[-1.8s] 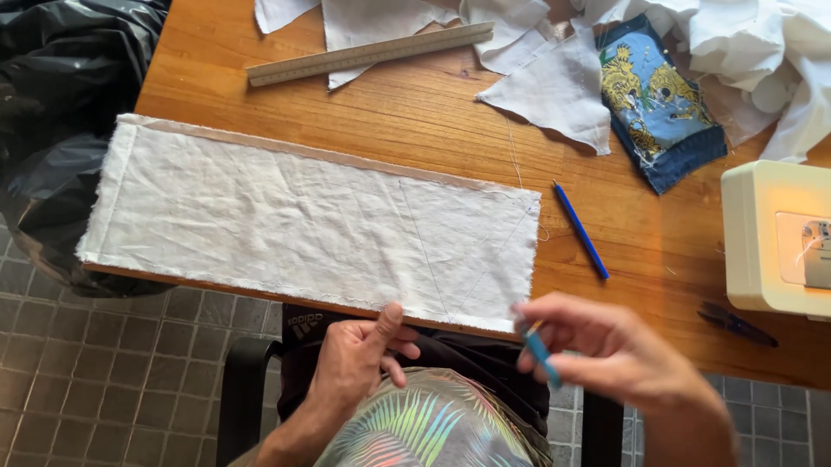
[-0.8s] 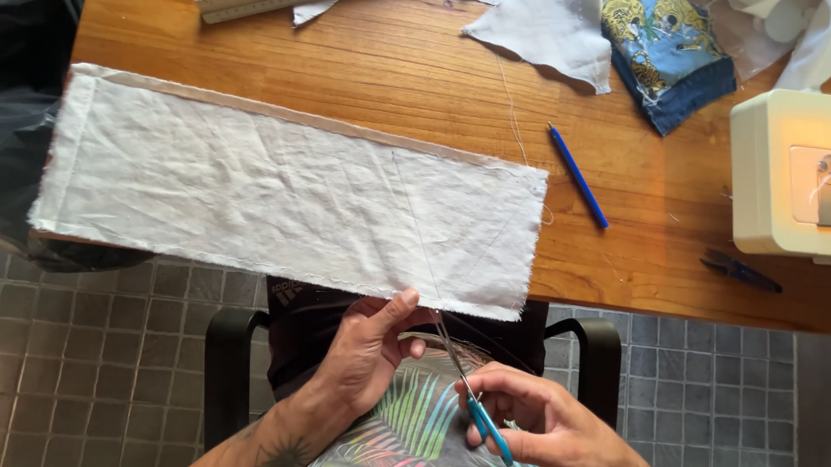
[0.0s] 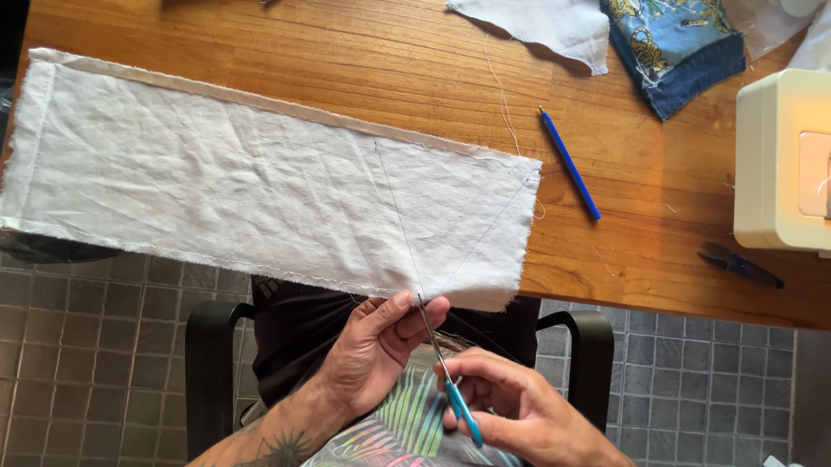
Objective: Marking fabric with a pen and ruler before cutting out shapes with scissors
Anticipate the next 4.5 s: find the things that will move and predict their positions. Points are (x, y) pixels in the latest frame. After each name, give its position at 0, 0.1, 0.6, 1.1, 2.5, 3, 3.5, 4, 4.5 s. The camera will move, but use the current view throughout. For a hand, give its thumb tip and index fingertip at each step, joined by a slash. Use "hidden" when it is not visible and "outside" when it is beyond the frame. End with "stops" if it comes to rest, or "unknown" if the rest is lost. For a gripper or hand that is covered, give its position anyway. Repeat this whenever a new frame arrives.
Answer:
teal-handled scissors: (448, 376) (443, 373) (425, 365) (422, 359) (415, 342) (410, 335) (403, 322) (400, 302) (398, 284)
long white fabric strip: (270, 184) (267, 184) (257, 185) (252, 187) (254, 186) (250, 187) stops
left hand: (408, 300)/(402, 306) (406, 303)/(405, 304) (399, 300)/(400, 306) (397, 306)/(401, 307) (400, 315)/(426, 289) (397, 311)/(423, 289) (401, 315)/(410, 303) (399, 311)/(421, 305) (401, 310)/(409, 321)
right hand: (455, 426)/(436, 375) (453, 422)/(432, 372) (429, 412)/(413, 362) (428, 404)/(411, 358) (417, 390)/(404, 341) (419, 380)/(404, 335) (407, 369)/(391, 323) (400, 349)/(390, 303) (403, 331)/(391, 284)

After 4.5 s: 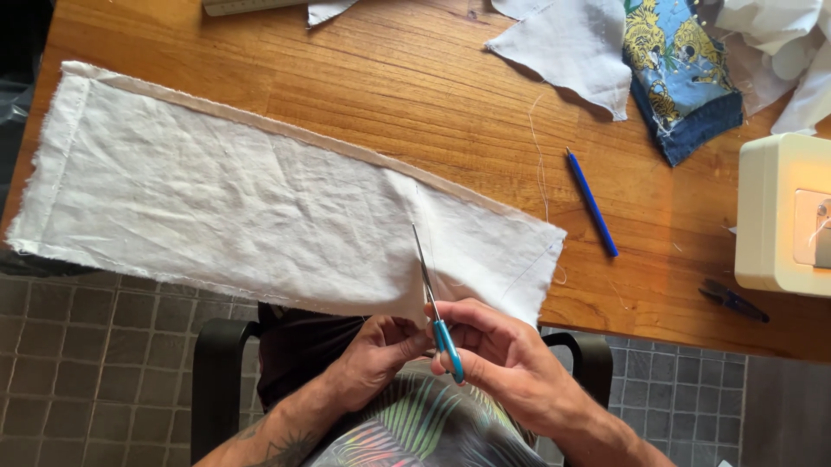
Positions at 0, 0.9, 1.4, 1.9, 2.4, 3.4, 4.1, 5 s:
teal-handled scissors: (436, 314) (431, 272) (426, 251) (423, 230) (415, 212) (404, 175) (529, 216) (533, 365)
long white fabric strip: (280, 204) (284, 207) (285, 210) (284, 210) (275, 206) (253, 203) (187, 125) (186, 119)
triangular white fabric piece with pen lines: hidden hidden hidden hidden hidden hidden (474, 238) (461, 204)
left hand: (431, 336)/(438, 347) (433, 331)/(460, 348) (431, 337)/(456, 330) (434, 338)/(458, 316) (435, 340)/(460, 327) (429, 341)/(453, 318) (282, 182)/(228, 93) (472, 312)/(476, 281)
right hand: (445, 362)/(427, 312) (440, 316)/(421, 275) (435, 292)/(413, 254) (428, 270)/(410, 237) (423, 252)/(408, 218) (408, 213)/(392, 184) (522, 258)/(516, 215) (543, 423)/(521, 362)

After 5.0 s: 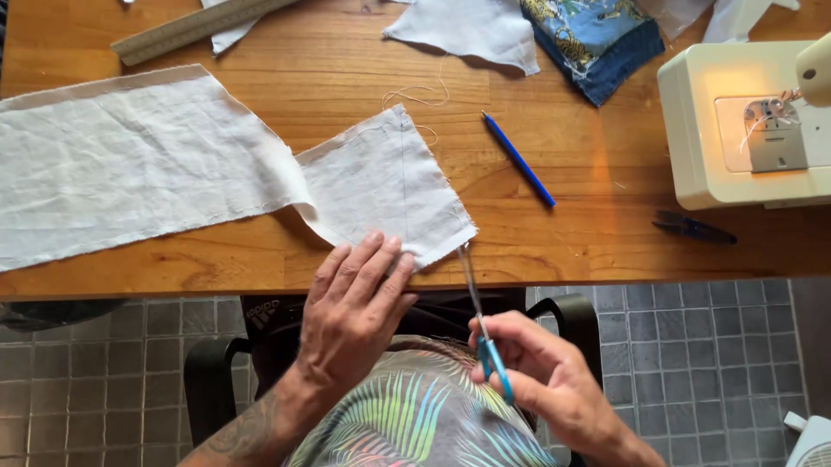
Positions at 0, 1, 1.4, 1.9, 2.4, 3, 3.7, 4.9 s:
teal-handled scissors: (482, 327) (453, 335) (453, 330) (452, 325) (455, 321) (455, 319) (472, 353) hidden
triangular white fabric piece with pen lines: (383, 188) (399, 206) (407, 197) (411, 198) (413, 199) (408, 200) (414, 238) (420, 222)
left hand: (418, 288)/(413, 258) (431, 293)/(429, 292) (436, 286)/(445, 273) (438, 290)/(450, 274) (440, 286)/(452, 276) (434, 286)/(447, 276) (455, 306)/(495, 310) (467, 280)/(484, 288)
right hand: (494, 380)/(474, 328) (454, 380)/(440, 331) (454, 377)/(441, 326) (449, 370)/(439, 319) (447, 368)/(438, 317) (448, 366)/(439, 313) (474, 398)/(460, 347) unknown

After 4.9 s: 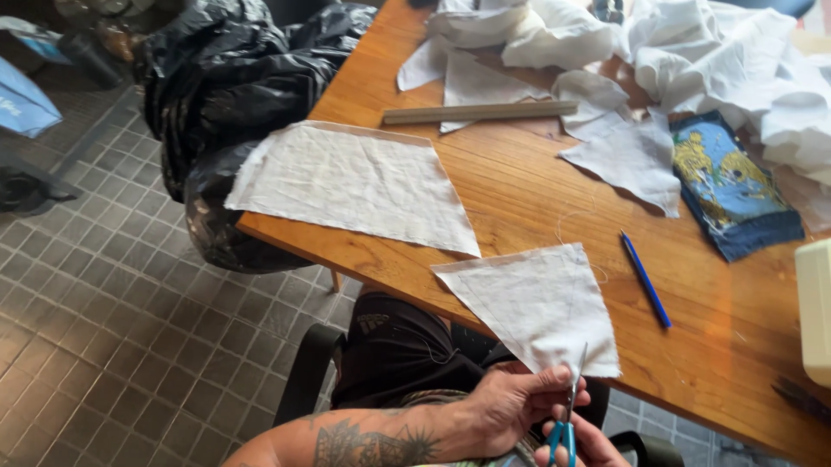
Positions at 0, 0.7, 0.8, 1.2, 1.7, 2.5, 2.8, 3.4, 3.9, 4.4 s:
teal-handled scissors: hidden (563, 422) (560, 419) (560, 416) (561, 412) (570, 403) (575, 396) (582, 378) (586, 368) (588, 372)
triangular white fabric piece with pen lines: (539, 305) (534, 308) (530, 304) (528, 304) (523, 306) stops
left hand: (566, 370)/(578, 385) (563, 381)/(563, 392) (561, 380)/(560, 391) (560, 379)/(561, 393) (558, 385)/(552, 396) (556, 387)/(556, 394) (556, 388)/(556, 398) (554, 395)/(551, 402) (550, 393)/(552, 391) (550, 387)/(568, 375)

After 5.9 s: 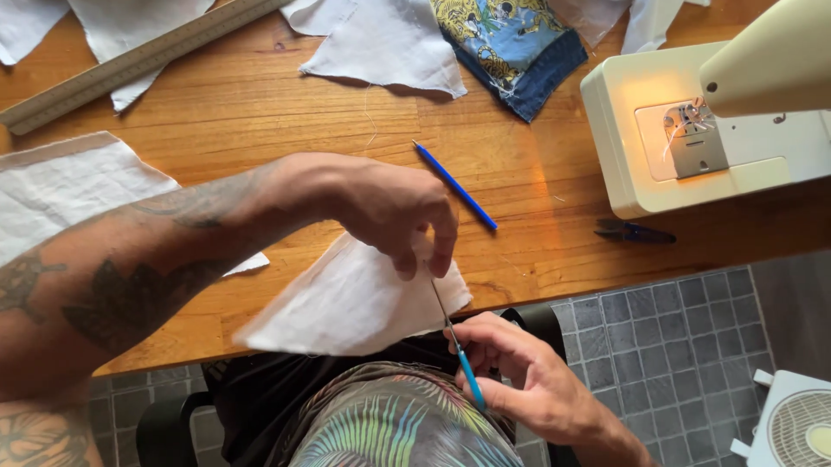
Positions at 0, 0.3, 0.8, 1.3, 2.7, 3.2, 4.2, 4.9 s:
teal-handled scissors: (458, 348) (458, 328) (456, 327) (455, 332) (456, 340) (455, 336) (454, 304) (483, 253)
triangular white fabric piece with pen lines: (357, 301) (356, 302) (353, 305) (351, 310) (368, 314) (370, 316) (377, 298) (384, 264)
small white fabric trimming: hidden (459, 274) (460, 277) (461, 280) (453, 280) (463, 284) (473, 263) (326, 54)
left hand: (402, 278)/(440, 276) (403, 283)/(447, 274) (396, 298)/(447, 287) (394, 307)/(454, 296) (384, 314)/(451, 303) (384, 314)/(460, 303) (398, 297)/(488, 260) (315, 70)/(324, 59)
right hand: (462, 386)/(444, 342) (476, 374)/(451, 328) (471, 371)/(446, 328) (475, 377)/(448, 331) (486, 388)/(450, 340) (484, 382)/(447, 339) (484, 363)/(441, 310) (488, 307)/(475, 249)

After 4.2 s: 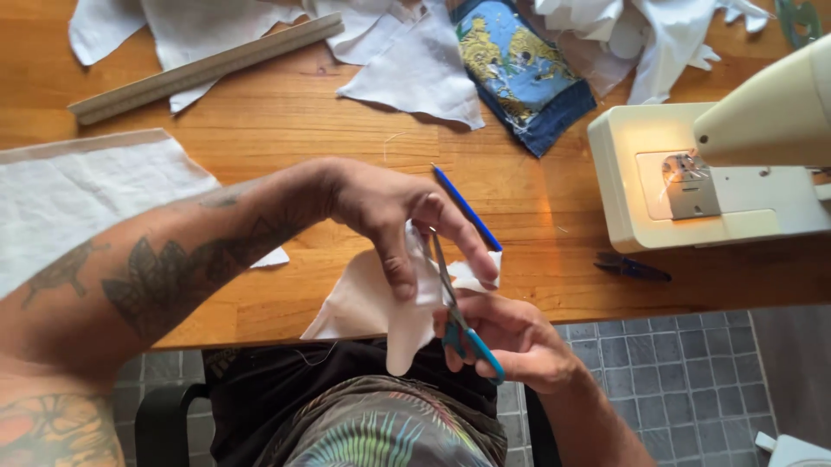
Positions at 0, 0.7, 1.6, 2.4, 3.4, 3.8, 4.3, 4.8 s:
teal-handled scissors: (454, 311) (485, 267) (488, 287) (483, 416) (474, 413) (472, 418) (473, 417) (529, 360)
triangular white fabric piece with pen lines: (383, 298) (391, 270) (372, 253) (369, 342) (389, 338) (388, 339) (392, 342) (336, 316)
small white fabric trimming: (475, 272) (359, 77) hidden hidden hidden hidden hidden hidden
left hand: (404, 297)/(489, 272) (349, 90)/(356, 81) (380, 208)/(380, 199) (375, 407)/(416, 354) (378, 404)/(443, 364) (374, 406)/(443, 372) (381, 409)/(449, 374) (374, 324)/(419, 276)
right hand: (478, 368)/(442, 316) (486, 318)/(478, 263) (502, 330)/(482, 281) (541, 465)/(476, 415) (525, 457)/(459, 411) (533, 460)/(465, 418) (526, 456)/(459, 412) (565, 401)/(514, 363)

